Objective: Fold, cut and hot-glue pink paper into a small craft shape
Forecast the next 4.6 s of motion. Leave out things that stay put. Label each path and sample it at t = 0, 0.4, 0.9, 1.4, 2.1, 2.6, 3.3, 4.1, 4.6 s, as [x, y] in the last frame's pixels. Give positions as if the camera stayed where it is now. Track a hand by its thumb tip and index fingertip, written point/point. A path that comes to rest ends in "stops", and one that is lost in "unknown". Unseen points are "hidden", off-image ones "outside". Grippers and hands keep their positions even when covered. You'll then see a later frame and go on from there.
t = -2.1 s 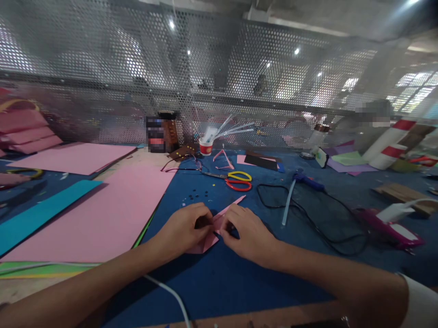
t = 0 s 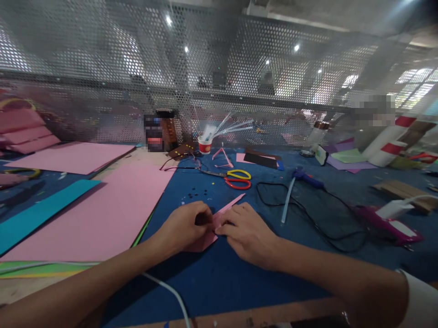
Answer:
left hand: [210, 225]/[211, 224] [214, 223]/[211, 223] [211, 224]/[211, 223] [208, 224]/[210, 222] [205, 224]/[210, 221] [213, 225]/[210, 224] [208, 224]/[211, 223] [207, 219]/[211, 219] [207, 217]/[211, 214]
right hand: [227, 233]/[217, 235] [230, 239]/[220, 237] [230, 240]/[225, 240] [231, 237]/[217, 232] [232, 236]/[223, 237] [233, 234]/[223, 235] [233, 232]/[223, 233] [237, 215]/[230, 215] [238, 217]/[233, 218]

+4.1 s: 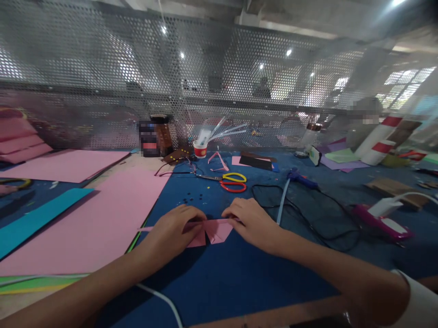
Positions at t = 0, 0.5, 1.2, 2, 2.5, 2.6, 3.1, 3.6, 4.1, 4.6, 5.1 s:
folded pink paper shape: [208, 227] [210, 226] [219, 224] [217, 224] [219, 224] [219, 224] [220, 227] [219, 228] [219, 227] [217, 225] [216, 224]
left hand: [201, 224]/[206, 224] [201, 221]/[206, 219] [208, 235]/[213, 232] [207, 235]/[208, 239] [207, 232]/[211, 234] [207, 231]/[211, 233] [207, 234]/[209, 240] [213, 237]/[212, 239] [209, 231]/[210, 236] [205, 229]/[208, 235] [206, 228]/[211, 232]
right hand: [231, 219]/[225, 219] [232, 220]/[228, 222] [240, 221]/[238, 221] [228, 225]/[223, 226] [227, 220]/[223, 221] [228, 219]/[225, 219] [231, 225]/[228, 225] [232, 225]/[227, 224] [229, 225]/[226, 224] [221, 227]/[220, 227] [219, 228]/[219, 226]

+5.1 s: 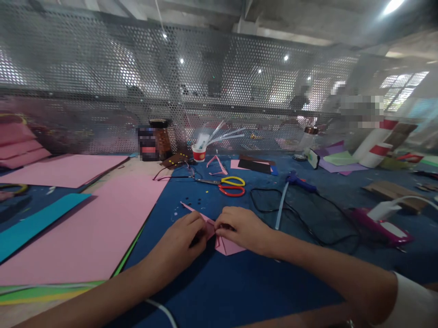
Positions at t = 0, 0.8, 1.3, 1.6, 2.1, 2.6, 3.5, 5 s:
left hand: [204, 234]/[208, 238] [205, 233]/[208, 238] [207, 232]/[206, 239] [207, 232]/[207, 238] [207, 233]/[207, 238] [207, 232]/[204, 239] [205, 233]/[204, 239] [202, 244]/[210, 243]

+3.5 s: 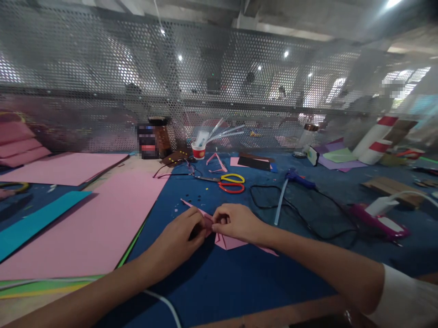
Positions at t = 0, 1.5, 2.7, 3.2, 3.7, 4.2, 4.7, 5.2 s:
left hand: [206, 228]/[205, 234] [203, 238]/[210, 238] [200, 237]/[208, 240] [200, 238]/[207, 241] [198, 241]/[204, 244] [197, 240]/[209, 243] [198, 241]/[211, 242] [196, 239]/[214, 236]

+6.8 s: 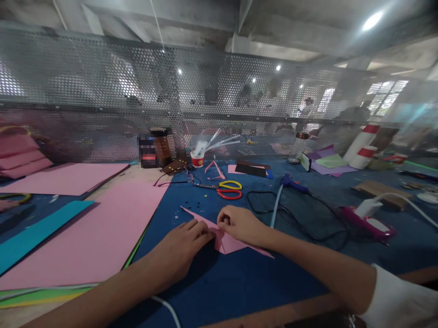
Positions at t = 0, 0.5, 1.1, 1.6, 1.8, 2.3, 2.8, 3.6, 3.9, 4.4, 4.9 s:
folded pink paper shape: [216, 231] [216, 233] [216, 232] [216, 231] [215, 231] [215, 232] [216, 233] [204, 206] [200, 193] [219, 216] [217, 204]
left hand: [191, 249]/[214, 242] [183, 258]/[213, 243] [190, 248]/[211, 244] [190, 240]/[207, 243] [191, 230]/[203, 231] [198, 228]/[210, 219] [198, 225]/[212, 219] [182, 209]/[188, 210] [182, 202]/[184, 206] [202, 224]/[204, 230] [198, 217]/[203, 226]
right hand: [222, 225]/[220, 225] [223, 226]/[220, 225] [222, 228]/[222, 227] [220, 230]/[222, 227] [220, 228]/[223, 227] [220, 230]/[222, 229] [220, 230]/[223, 227] [230, 212]/[222, 207] [231, 203]/[227, 201] [222, 220]/[211, 211] [223, 204]/[221, 208]

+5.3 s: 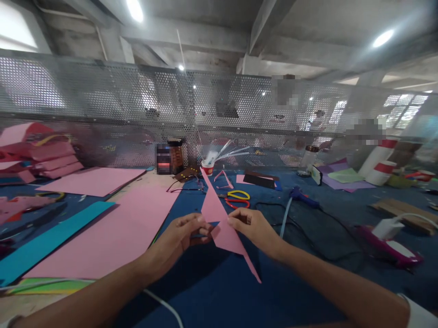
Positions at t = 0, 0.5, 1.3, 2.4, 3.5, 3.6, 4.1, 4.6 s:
folded pink paper shape: [221, 223] [219, 224] [220, 220] [215, 225] [210, 217] [209, 216] [209, 221] [211, 228]
left hand: [204, 215]/[210, 226] [208, 220]/[207, 229] [212, 231]/[211, 229] [208, 223]/[211, 221] [211, 223]/[217, 225] [210, 222]/[216, 228] [205, 220]/[201, 234] [211, 227]/[207, 236]
right hand: [228, 220]/[227, 223] [227, 225]/[224, 223] [231, 219]/[224, 218] [230, 225]/[222, 225] [233, 225]/[229, 225] [231, 231]/[226, 231] [235, 220]/[233, 217] [226, 251]/[223, 250]

